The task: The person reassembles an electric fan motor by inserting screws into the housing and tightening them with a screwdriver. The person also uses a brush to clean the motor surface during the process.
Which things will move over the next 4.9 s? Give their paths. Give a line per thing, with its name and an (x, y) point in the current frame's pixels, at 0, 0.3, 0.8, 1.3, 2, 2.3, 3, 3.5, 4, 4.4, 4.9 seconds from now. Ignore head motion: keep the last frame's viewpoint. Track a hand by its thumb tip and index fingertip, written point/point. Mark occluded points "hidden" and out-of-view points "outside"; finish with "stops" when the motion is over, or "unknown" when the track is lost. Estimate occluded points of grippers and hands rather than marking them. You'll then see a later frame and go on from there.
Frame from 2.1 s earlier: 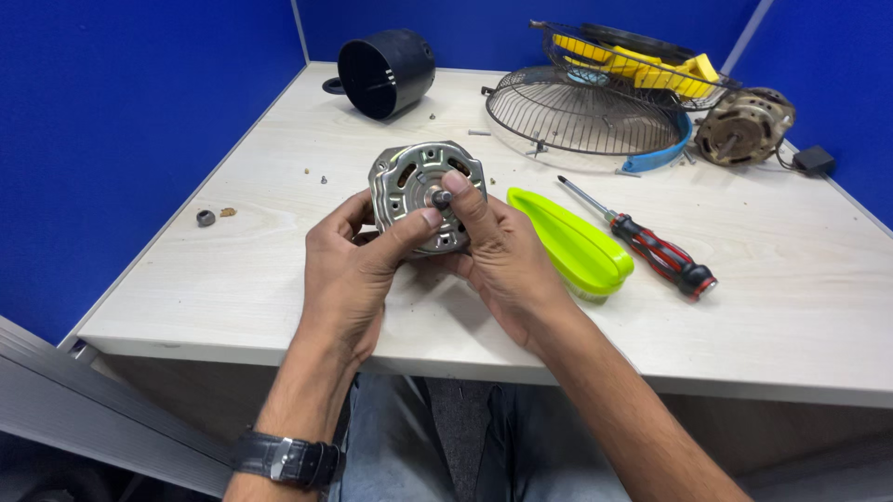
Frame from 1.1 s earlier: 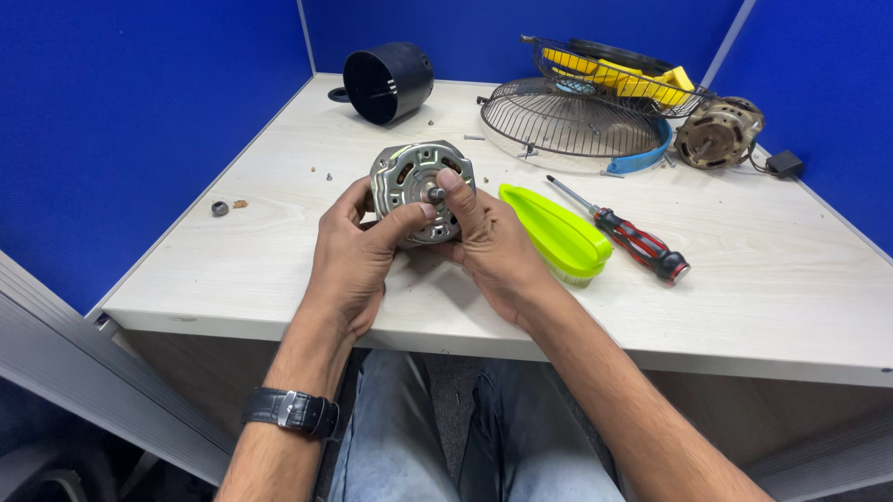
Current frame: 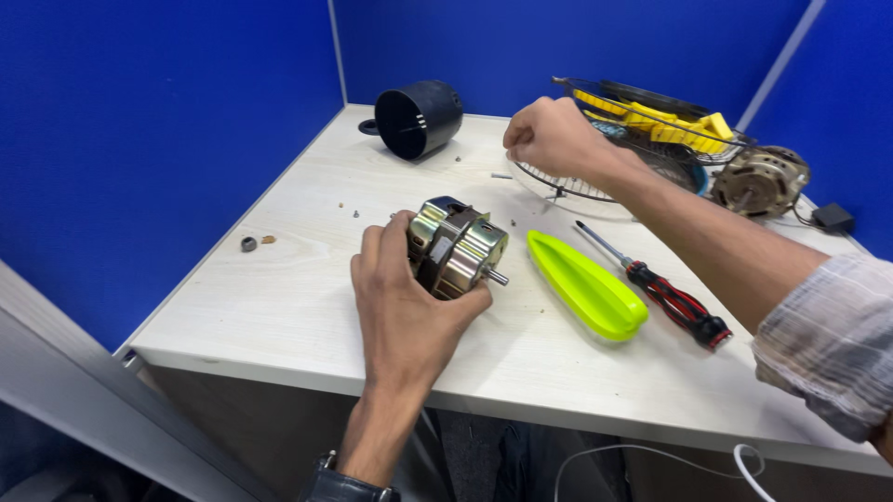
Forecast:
shiny metal fan motor: (456, 248) (446, 249) (442, 244) (513, 219) (510, 216) (507, 215) (522, 217) (528, 225) stops
domed wire fan guard with blue rim: (614, 165) (614, 165) (614, 165) (614, 165) (614, 165) (614, 165) (614, 165) (651, 122) (664, 107) (665, 117) (662, 132)
wire fan guard with yellow blades: (653, 121) (653, 121) (653, 121) (653, 121) (653, 121) (653, 121) (653, 121) (686, 96) (723, 77) (728, 86) (725, 89)
long silver screw: (501, 176) (488, 179) (593, 173) (651, 214) (568, 195) stops
left hand: (482, 297)/(413, 222) (482, 291)/(411, 232) (507, 281)/(404, 258) (562, 265)/(469, 226) (559, 269)/(471, 226) (562, 271)/(469, 226) (572, 255)/(450, 205) (594, 108)/(574, 98) (631, 56)/(639, 80) (605, 74)/(608, 96) (593, 105)/(597, 125)
right hand: (515, 155)/(512, 146) (501, 175)/(491, 175) (606, 157)/(600, 164) (648, 197)/(656, 201) (648, 211)/(626, 217) (650, 187)/(623, 207) (655, 190)/(642, 204) (678, 160)/(663, 163) (668, 156)/(646, 155) (591, 166)/(580, 150) (525, 196)/(512, 185)

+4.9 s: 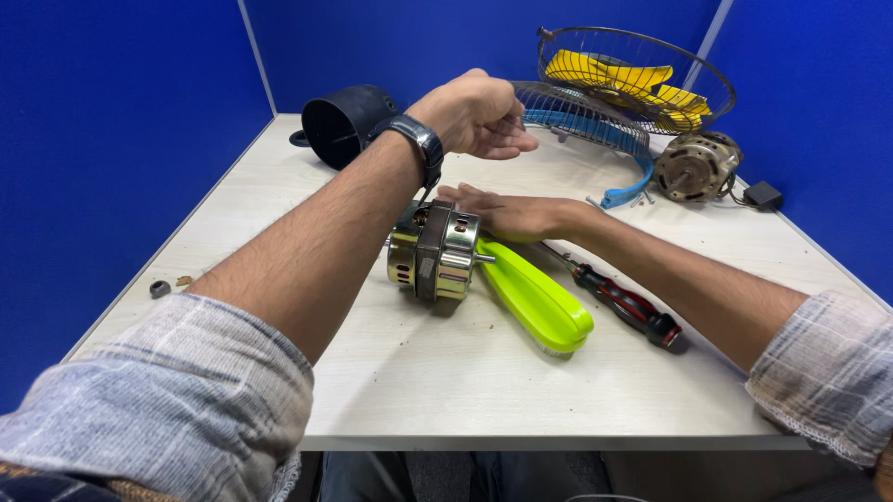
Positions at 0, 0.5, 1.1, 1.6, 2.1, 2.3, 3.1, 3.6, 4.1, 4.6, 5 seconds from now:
shiny metal fan motor: (434, 252) (434, 252) (434, 252) (434, 252) (434, 252) (434, 252) (424, 224) (368, 198) (366, 223) (403, 227) (436, 241)
lime green scrub brush: (539, 296) (539, 296) (539, 296) (539, 296) (539, 296) (539, 296) (574, 256) (388, 145) (378, 196) (464, 150) (501, 209)
domed wire fan guard with blue rim: (579, 128) (562, 128) (566, 131) (562, 138) (559, 142) (544, 142) stops
wire fan guard with yellow blades: (635, 81) (628, 83) (622, 86) (616, 94) (619, 89) (612, 97) stops
red and black screwdriver: (608, 291) (608, 291) (608, 291) (608, 291) (608, 291) (608, 291) (551, 218) (657, 266) stops
long silver screw: (593, 204) (593, 204) (593, 204) (523, 218) (480, 223) (480, 223) (480, 223) hidden hidden hidden hidden
left hand: (511, 106)/(518, 125) (494, 112)/(507, 130) (509, 107)/(503, 130) (505, 113)/(489, 140) (493, 128)/(489, 156) (445, 101)/(440, 123) (451, 287)/(417, 201) (435, 267)/(364, 186) (442, 275)/(369, 207) (480, 288)/(397, 210) (501, 301)/(421, 217)
right hand: (453, 204)/(442, 192) (618, 213)/(621, 204) (586, 218)/(624, 200) (533, 212)/(536, 200) (532, 199)/(508, 189) (542, 205)/(512, 202) (589, 299)/(584, 235) (440, 202)/(435, 139) (435, 247)/(410, 172) (497, 178)/(499, 123) (532, 210)/(519, 187)

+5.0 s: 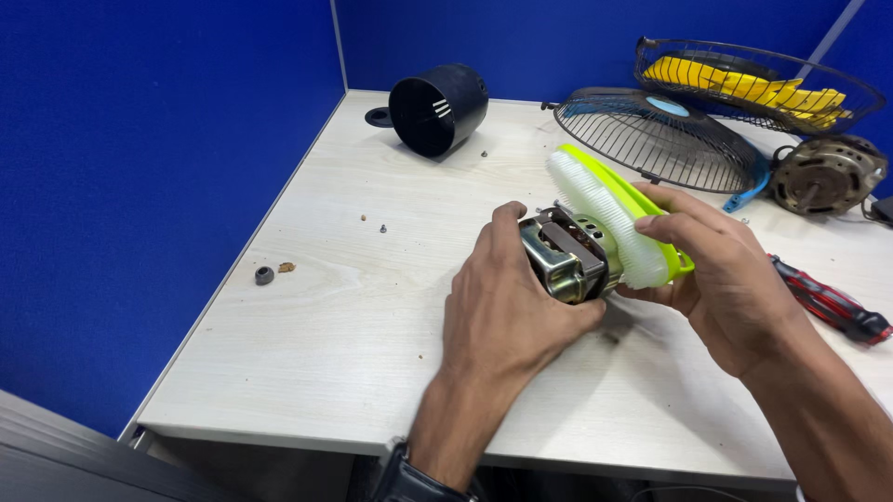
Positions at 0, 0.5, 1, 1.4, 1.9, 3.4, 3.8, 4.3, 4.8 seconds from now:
shiny metal fan motor: (569, 254) (578, 273) (572, 274) (557, 281) (544, 274) (582, 273) (603, 280) (624, 279) (583, 296)
lime green scrub brush: (618, 216) (618, 224) (610, 231) (601, 233) (673, 181) (827, 358) stops
left hand: (600, 316)/(514, 212) (588, 324)/(537, 219) (555, 323)/(503, 220) (545, 321)/(501, 222) (516, 247)/(472, 227) (514, 216)/(450, 159) (522, 218)/(486, 190) (449, 182)/(483, 180) (440, 193)/(478, 208)
right hand: (648, 220)/(624, 189) (627, 270)/(600, 202) (600, 270)/(571, 210) (587, 276)/(562, 212) (617, 220)/(612, 159) (592, 269)/(618, 196) (583, 250)/(533, 209) (566, 305)/(555, 186) (522, 296)/(526, 195)

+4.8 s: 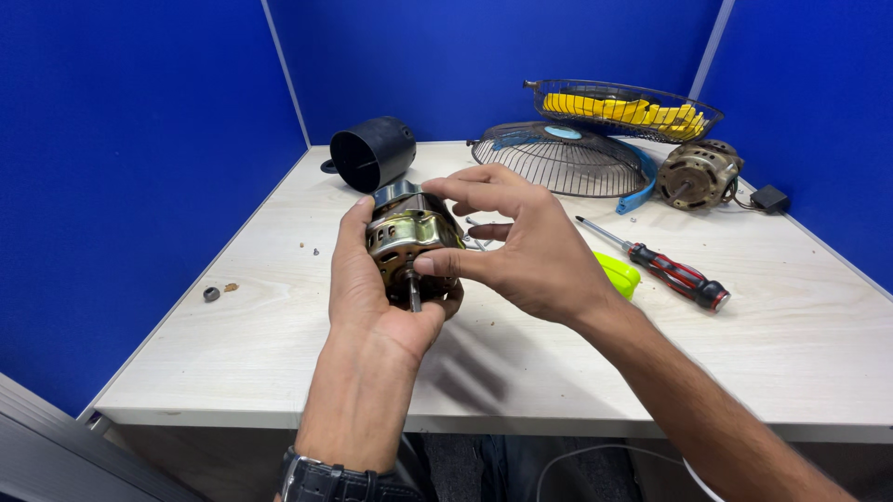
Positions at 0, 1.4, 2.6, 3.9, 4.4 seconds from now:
shiny metal fan motor: (413, 240) (430, 239) (421, 257) (419, 271) (418, 268)
left hand: (358, 203)/(400, 216) (416, 237)/(389, 228) (402, 270)/(369, 250) (416, 300)/(374, 258) (418, 297)/(370, 258)
right hand: (422, 273)/(422, 195) (463, 208)/(448, 212) (447, 238)/(437, 224) (509, 202)/(505, 186) (481, 223)/(465, 225)

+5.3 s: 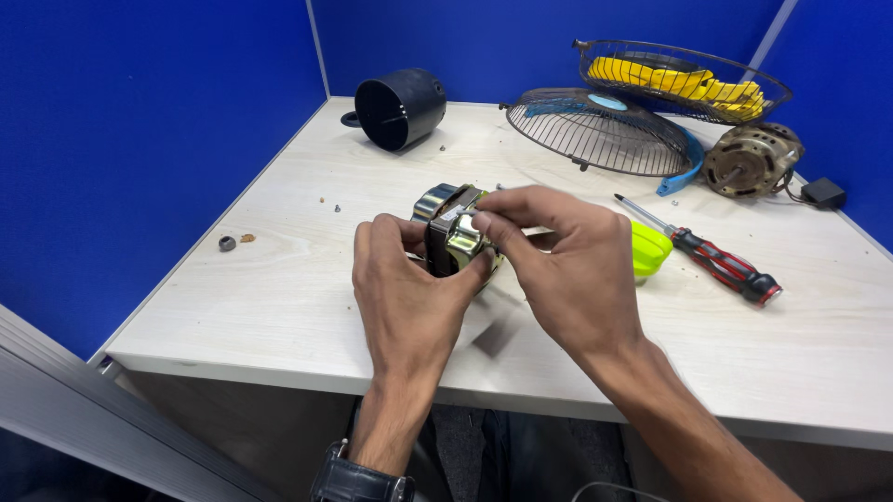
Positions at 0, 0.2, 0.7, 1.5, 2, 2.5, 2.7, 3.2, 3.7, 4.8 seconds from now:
small metal nut: hidden hidden hidden hidden hidden hidden (423, 212) (426, 216) (424, 212) (322, 184)
left hand: (489, 252)/(428, 243) (481, 249)/(423, 242) (486, 251)/(425, 240) (487, 255)/(429, 239) (486, 257)/(426, 237) (485, 260)/(428, 240) (484, 258)/(422, 235) (485, 260)/(414, 229) (487, 258)/(415, 229) (487, 260)/(425, 229)
right hand: (487, 224)/(483, 207) (469, 246)/(468, 227) (458, 244)/(467, 226) (510, 184)/(517, 172) (489, 186)/(475, 184) (421, 166)/(408, 166) (415, 209)/(406, 205) (420, 209)/(414, 214) (422, 209)/(418, 204) (480, 139)/(473, 132)

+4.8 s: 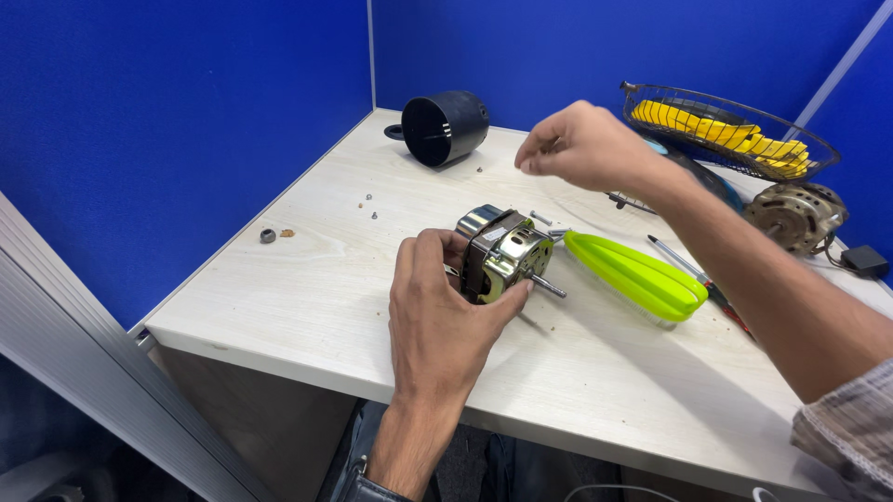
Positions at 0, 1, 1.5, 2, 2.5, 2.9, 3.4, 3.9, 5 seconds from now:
left hand: (526, 287)/(467, 250) (523, 286)/(467, 251) (524, 284)/(463, 240) (523, 285)/(464, 249) (519, 283)/(463, 242) (520, 282)/(457, 244) (517, 282)/(460, 247) (520, 275)/(465, 258) (454, 243)/(453, 233)
right hand: (525, 170)/(518, 163) (520, 203)/(511, 200) (471, 223)/(461, 224) (474, 232)/(465, 227) (469, 227)/(466, 215) (452, 229)/(453, 221) (469, 228)/(459, 229) (500, 218)/(484, 214) (528, 238)/(503, 218)

